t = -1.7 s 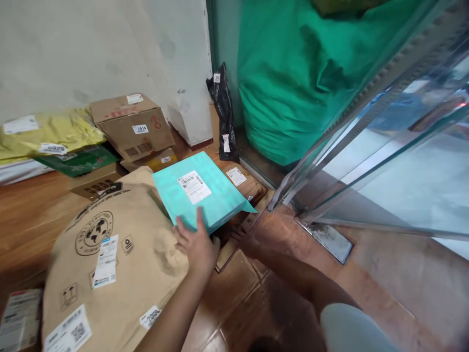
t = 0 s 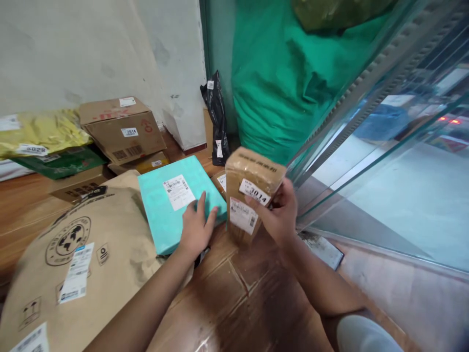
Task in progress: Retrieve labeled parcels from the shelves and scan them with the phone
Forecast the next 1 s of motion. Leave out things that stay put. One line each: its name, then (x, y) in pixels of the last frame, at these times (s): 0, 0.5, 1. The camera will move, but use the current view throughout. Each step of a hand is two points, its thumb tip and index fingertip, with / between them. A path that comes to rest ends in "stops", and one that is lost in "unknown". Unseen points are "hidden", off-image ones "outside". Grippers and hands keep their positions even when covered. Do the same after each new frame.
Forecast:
long narrow cardboard box labeled 3014: (249, 198) (254, 140) hidden
left hand: (217, 210)/(206, 192) (211, 232)/(202, 207) (209, 232)/(202, 208)
right hand: (248, 200)/(267, 181) (253, 130)/(273, 114) unknown

